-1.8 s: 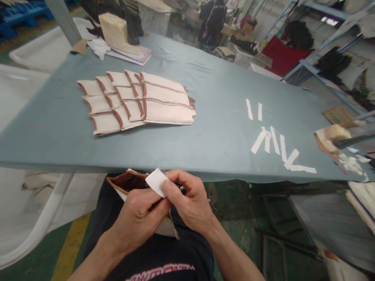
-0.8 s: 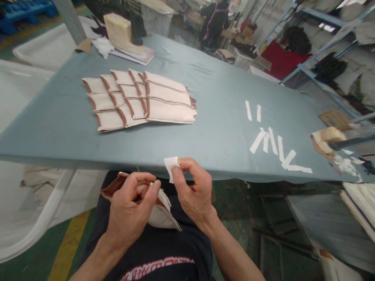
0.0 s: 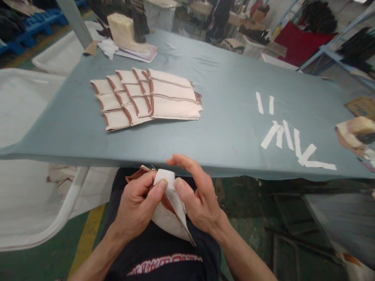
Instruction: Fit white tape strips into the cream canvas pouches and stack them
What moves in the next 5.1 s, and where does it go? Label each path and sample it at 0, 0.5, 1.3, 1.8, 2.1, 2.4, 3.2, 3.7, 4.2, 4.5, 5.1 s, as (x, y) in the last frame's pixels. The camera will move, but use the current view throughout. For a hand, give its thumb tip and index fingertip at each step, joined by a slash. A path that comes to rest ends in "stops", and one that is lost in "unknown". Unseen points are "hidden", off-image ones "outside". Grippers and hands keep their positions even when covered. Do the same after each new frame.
cream canvas pouch with brown lining: (165, 213) (160, 208) (152, 211) (153, 200) (150, 202) (151, 201) (148, 197) (150, 195) (148, 195) (154, 213) (149, 237)
white tape strip: (165, 179) (171, 177) (163, 198) (157, 194) (155, 194) (153, 193) (148, 188) (149, 185) (152, 188) (165, 222) (165, 247)
left hand: (167, 180)/(166, 196) (130, 174)/(143, 194) (143, 195)/(142, 212) (149, 183)/(138, 207) (149, 184)/(136, 208) (149, 184)/(142, 207) (149, 180)/(138, 204) (152, 192)/(153, 194) (145, 196)/(154, 202) (144, 197)/(146, 209) (154, 200)/(159, 218)
right hand: (173, 181)/(164, 166) (168, 170)/(172, 175) (166, 194)/(174, 201) (159, 189)/(166, 199) (158, 187)/(163, 197) (160, 184)/(164, 199) (157, 183)/(160, 197) (156, 184)/(158, 196) (152, 190)/(161, 195) (134, 201)/(159, 195) (150, 202)/(148, 173)

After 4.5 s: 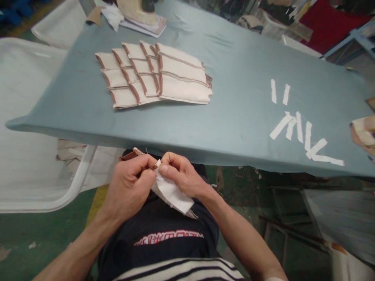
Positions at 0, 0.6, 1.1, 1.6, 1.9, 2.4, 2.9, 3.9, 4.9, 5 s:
cream canvas pouch with brown lining: (163, 186) (162, 202) (160, 203) (167, 201) (169, 202) (157, 207) (162, 204) (174, 200) (144, 206) (148, 195)
white tape strip: (174, 194) (177, 211) (173, 211) (171, 214) (171, 215) (172, 229) (172, 223) (164, 222) (117, 199) (113, 197)
left hand: (154, 170)/(155, 182) (167, 171)/(170, 188) (157, 173)/(156, 180) (155, 177)/(163, 180) (153, 177)/(173, 179) (156, 181)/(144, 192) (140, 192)/(156, 180) (175, 179)/(140, 184) unknown
right hand: (146, 171)/(167, 172) (165, 168)/(162, 143) (167, 174)/(178, 175) (160, 181)/(174, 178) (164, 179)/(172, 180) (173, 195)/(176, 198) (174, 186)/(173, 191) (170, 185)/(172, 191) (180, 177)/(186, 179) (184, 173)/(192, 178)

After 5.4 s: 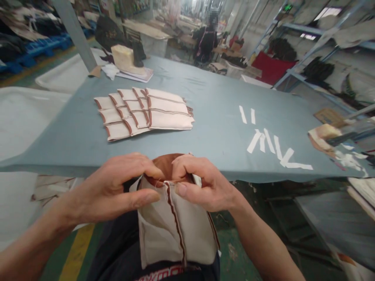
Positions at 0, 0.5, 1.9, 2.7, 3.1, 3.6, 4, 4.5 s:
cream canvas pouch with brown lining: (173, 219) (164, 215) (159, 228) (160, 215) (168, 212) (162, 219) (156, 221) (154, 235)
left hand: (155, 188)/(158, 185) (156, 179)/(159, 191) (156, 194)/(149, 209) (150, 181)/(144, 195) unknown
right hand: (168, 191)/(184, 191) (175, 185)/(176, 186) (159, 203)/(170, 199) (163, 189)/(171, 189) (166, 194)/(177, 194) (166, 198)/(175, 199) (165, 203)/(167, 206) (151, 219)/(153, 216)

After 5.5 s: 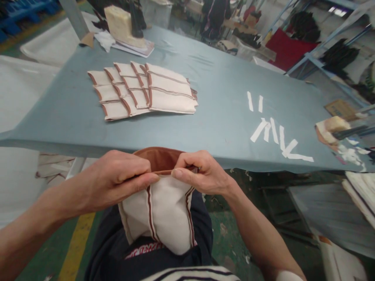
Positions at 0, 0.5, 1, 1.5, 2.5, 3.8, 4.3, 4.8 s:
cream canvas pouch with brown lining: (159, 205) (157, 207) (170, 197) (164, 201) (165, 204) (159, 197) (164, 196) (172, 206)
right hand: (164, 174)/(182, 179) (157, 180)/(175, 175) (166, 181)/(178, 180) (158, 184)/(171, 179) (154, 182)/(173, 182) (156, 173)/(166, 172) (162, 165)/(163, 168) (169, 167)/(174, 170)

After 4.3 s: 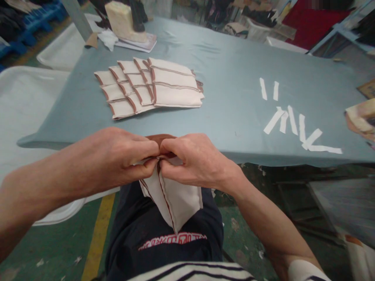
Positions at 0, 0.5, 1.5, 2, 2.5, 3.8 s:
cream canvas pouch with brown lining: (171, 191) (179, 202) (182, 210) (169, 210) (165, 205) (164, 208)
right hand: (168, 161)/(168, 164) (174, 163)/(180, 166) (161, 146)/(180, 171) (163, 168)/(180, 180) (174, 170)/(177, 179) (168, 175)/(188, 177)

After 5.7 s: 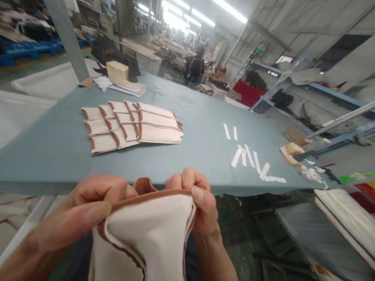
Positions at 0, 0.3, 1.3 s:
cream canvas pouch with brown lining: (144, 234) (125, 233) (159, 243)
right hand: (184, 189)/(185, 197) (159, 198)/(173, 198) (163, 208)/(171, 199)

